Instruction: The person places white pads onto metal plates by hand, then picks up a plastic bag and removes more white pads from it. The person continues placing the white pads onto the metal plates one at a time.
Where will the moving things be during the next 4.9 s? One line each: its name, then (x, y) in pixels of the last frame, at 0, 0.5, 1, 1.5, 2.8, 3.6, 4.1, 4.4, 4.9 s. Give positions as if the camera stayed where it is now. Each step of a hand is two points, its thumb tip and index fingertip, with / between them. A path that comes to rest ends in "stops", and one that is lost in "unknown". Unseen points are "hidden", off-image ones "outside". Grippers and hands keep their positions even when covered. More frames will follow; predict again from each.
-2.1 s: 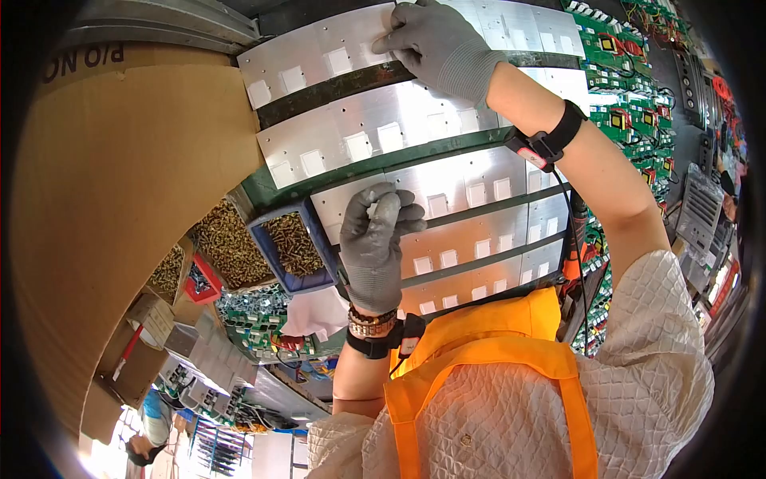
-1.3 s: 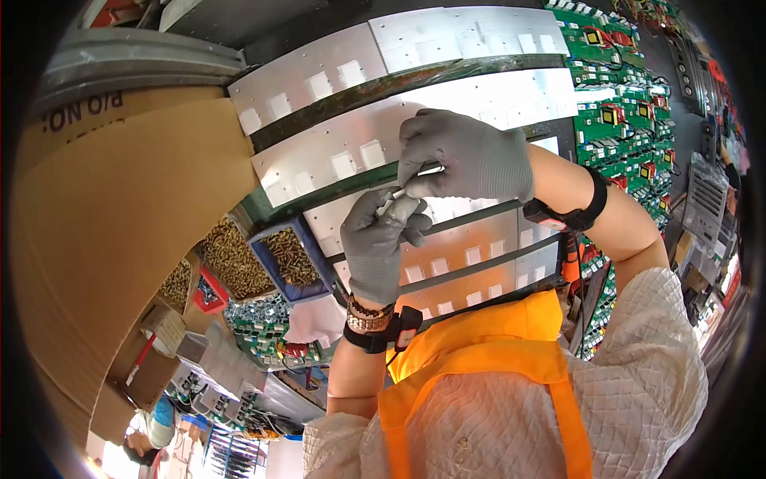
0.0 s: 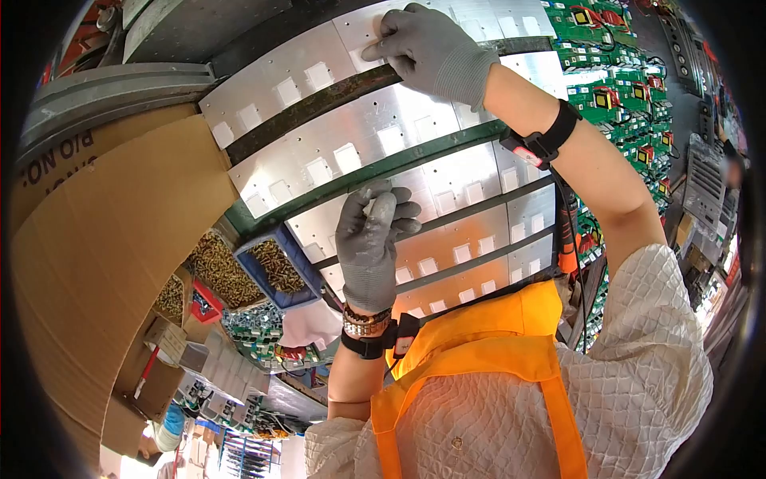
stack of white pads: (369, 207) (372, 205) (386, 193) (402, 199) (405, 184) (439, 170) stops
white square pad: hidden hidden hidden (418, 182) (401, 44) stops
left hand: (382, 199)/(387, 186) (386, 200)/(390, 183) (387, 200)/(391, 182) (424, 191)/(421, 184) (409, 188)/(413, 162) (445, 171)/(446, 151) (448, 174)/(447, 155) (452, 173)/(452, 153) (459, 170)/(459, 159)
right hand: (389, 49)/(372, 52) (391, 50)/(373, 51) (403, 129)/(389, 117) (432, 174)/(427, 166) (423, 72)/(415, 63) (466, 22)/(459, 23) (471, 23)/(460, 21) (467, 30)/(457, 27) (476, 157)/(466, 142)

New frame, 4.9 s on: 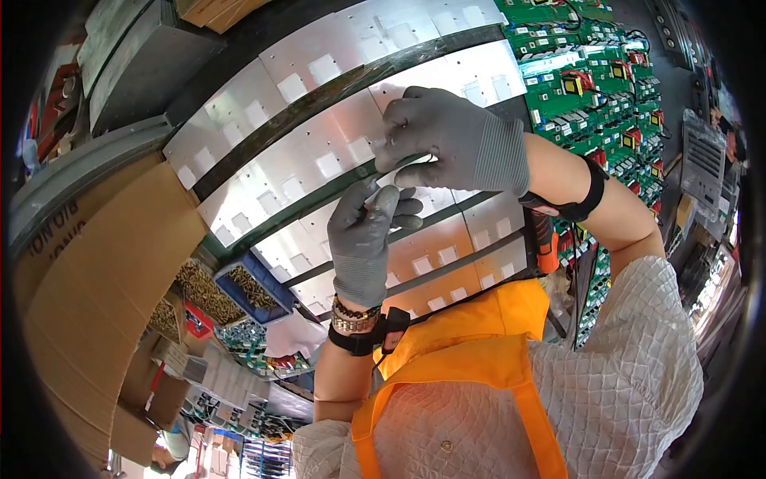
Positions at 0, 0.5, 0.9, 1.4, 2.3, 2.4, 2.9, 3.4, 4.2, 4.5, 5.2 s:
stack of white pads: (373, 196) (386, 193) (383, 192) (385, 192) (404, 184) (403, 184) (411, 186) (415, 184) (420, 180) (431, 173) (446, 180)
white square pad: (387, 180) (413, 29) (403, 34) stops
white square pad: hidden hidden hidden hidden (426, 163) (432, 74) (447, 20) stops
left hand: (389, 193)/(393, 179) (399, 189)/(404, 172) (396, 189)/(400, 171) (399, 189)/(402, 171) (425, 176)/(426, 169) (423, 174)/(424, 160) (428, 180)/(429, 161) (431, 180)/(431, 162) (435, 179)/(435, 156) (434, 177)/(439, 151) (470, 171)/(464, 159)
right hand: (403, 179)/(389, 165) (433, 20)/(429, 16) (425, 19)/(419, 16) (432, 41)/(419, 36) (439, 150)/(439, 139) (450, 79)/(459, 74) (461, 13)/(461, 7) (473, 28)/(454, 20) (483, 23)/(460, 20) (500, 14)/(483, 3) (480, 119)/(484, 115)

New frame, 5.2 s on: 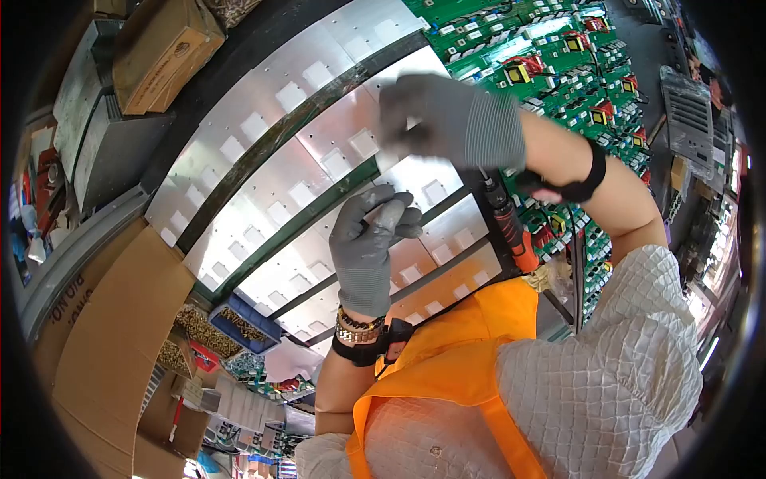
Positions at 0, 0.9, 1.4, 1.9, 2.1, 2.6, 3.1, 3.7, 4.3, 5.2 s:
stack of white pads: (372, 214) (372, 214) (373, 215) (378, 209) (379, 208) (395, 241) (379, 428) hidden hidden hidden
white square pad: (387, 159) (387, 32) (387, 33) (387, 33) (387, 33) (387, 33) (387, 33) (387, 33) (387, 33) hidden
left hand: (393, 202)/(390, 188) (388, 209)/(389, 191) (388, 209)/(390, 192) (378, 211)/(385, 185) (379, 211)/(385, 183) (398, 251)/(395, 211) (380, 398)/(376, 355) (319, 399)/(314, 375) (317, 393)/(313, 367) (306, 385)/(299, 367)
right hand: (394, 148)/(399, 141) (414, 30)/(396, 27) (421, 31)/(399, 28) (422, 13)/(398, 12) (422, 25)/(398, 24) (417, 253)/(394, 240) (398, 431)/(383, 423) unknown

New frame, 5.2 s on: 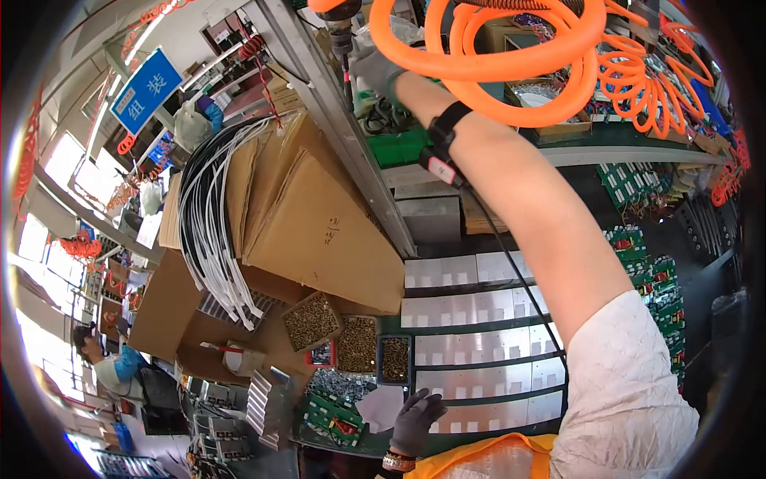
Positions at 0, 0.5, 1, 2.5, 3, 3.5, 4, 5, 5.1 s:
small clear plastic bag: (363, 79) (404, 34) (426, 421) (375, 444) (378, 447) (382, 445) (382, 445) (380, 452) (381, 451)
left hand: (424, 402)/(428, 391) (443, 400)/(447, 387) (416, 423)/(438, 399) (370, 451)/(378, 451) (379, 449)/(383, 450) (382, 448)/(389, 448) (383, 449)/(390, 451) (380, 450)/(384, 452) (378, 449)/(383, 452)
right hand: (294, 48)/(291, 59) (409, 56)/(398, 66) (453, 417)/(443, 415) (378, 465)/(384, 461) (381, 458)/(386, 451) (384, 456)/(390, 449) (393, 455)/(397, 450) (385, 459)/(389, 457) (387, 459)/(391, 456)

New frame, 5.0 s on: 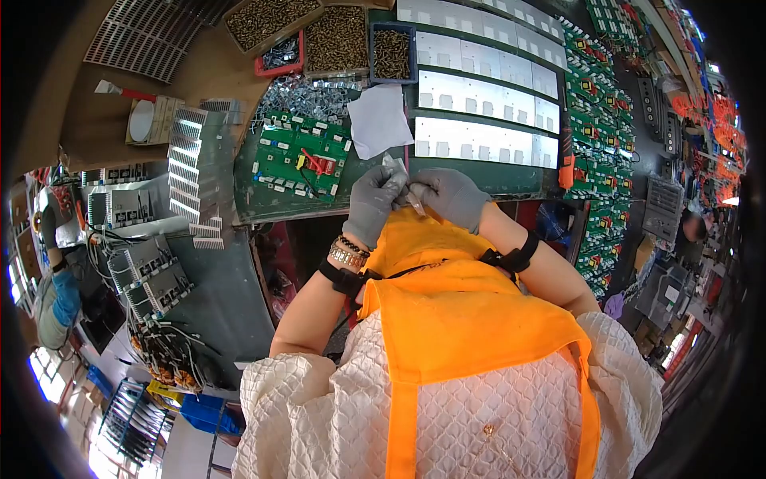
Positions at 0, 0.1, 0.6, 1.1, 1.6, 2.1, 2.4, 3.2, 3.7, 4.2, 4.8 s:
stack of white pads: hidden hidden hidden hidden hidden hidden hidden (438, 186) (421, 184) hidden hidden
small clear plastic bag: (400, 180) (400, 179) (398, 179) (398, 180) (402, 182) (401, 180) (400, 182) (403, 181) (400, 179) (400, 182) (410, 195)
left hand: (401, 175)/(404, 180) (397, 175)/(401, 181) (403, 179)/(405, 182) (403, 179)/(406, 187) (401, 180)/(406, 188) (406, 183)/(407, 185) (403, 183)/(401, 184) (400, 187)/(391, 182) (403, 189)/(396, 187) (399, 185)/(398, 191) (405, 206)/(401, 195)
right hand: (415, 187)/(412, 188) (416, 187)/(413, 187) (415, 189)/(414, 192) (414, 190)/(412, 189) (415, 184)/(412, 187) (413, 183)/(409, 184) (412, 184)/(409, 183) (439, 187)/(421, 176) (429, 187)/(412, 170) (421, 206)/(427, 191) (426, 202)/(427, 197)

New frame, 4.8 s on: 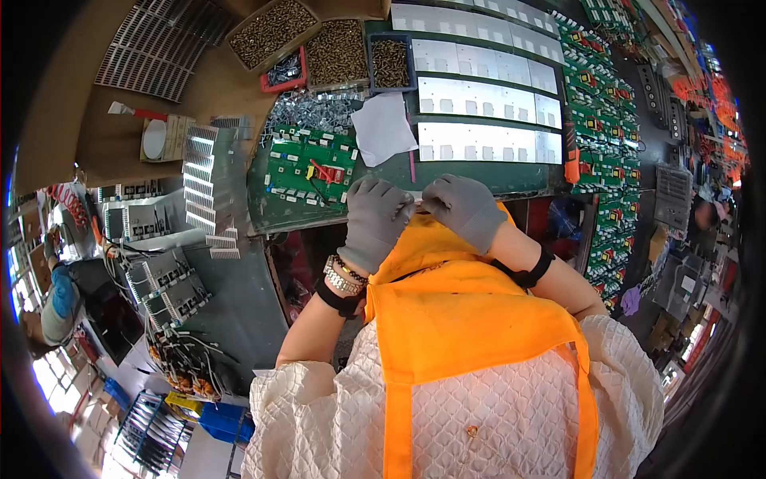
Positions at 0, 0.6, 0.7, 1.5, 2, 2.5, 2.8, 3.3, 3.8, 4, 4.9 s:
small clear plastic bag: (414, 198) (412, 194) (410, 194) (416, 201) (427, 197) (411, 210) (416, 201) (443, 196) (518, 155) (621, 18) hidden
left hand: (410, 209)/(405, 198) (409, 204)/(407, 200) (408, 204)/(407, 200) (365, 202)/(360, 192) (403, 213)/(401, 206) (411, 223)/(403, 215) (414, 220)/(408, 212) (413, 212)/(406, 208) (454, 167)/(448, 150) (430, 158)/(425, 139) (417, 94)/(415, 86)
right hand: (430, 204)/(431, 199) (425, 203)/(426, 199) (424, 204)/(425, 199) (459, 211)/(461, 207) (461, 213)/(459, 192) (424, 222)/(419, 207) (429, 222)/(433, 213) (479, 194)/(485, 191) (525, 141)/(497, 127) (648, 31)/(604, 6) unknown

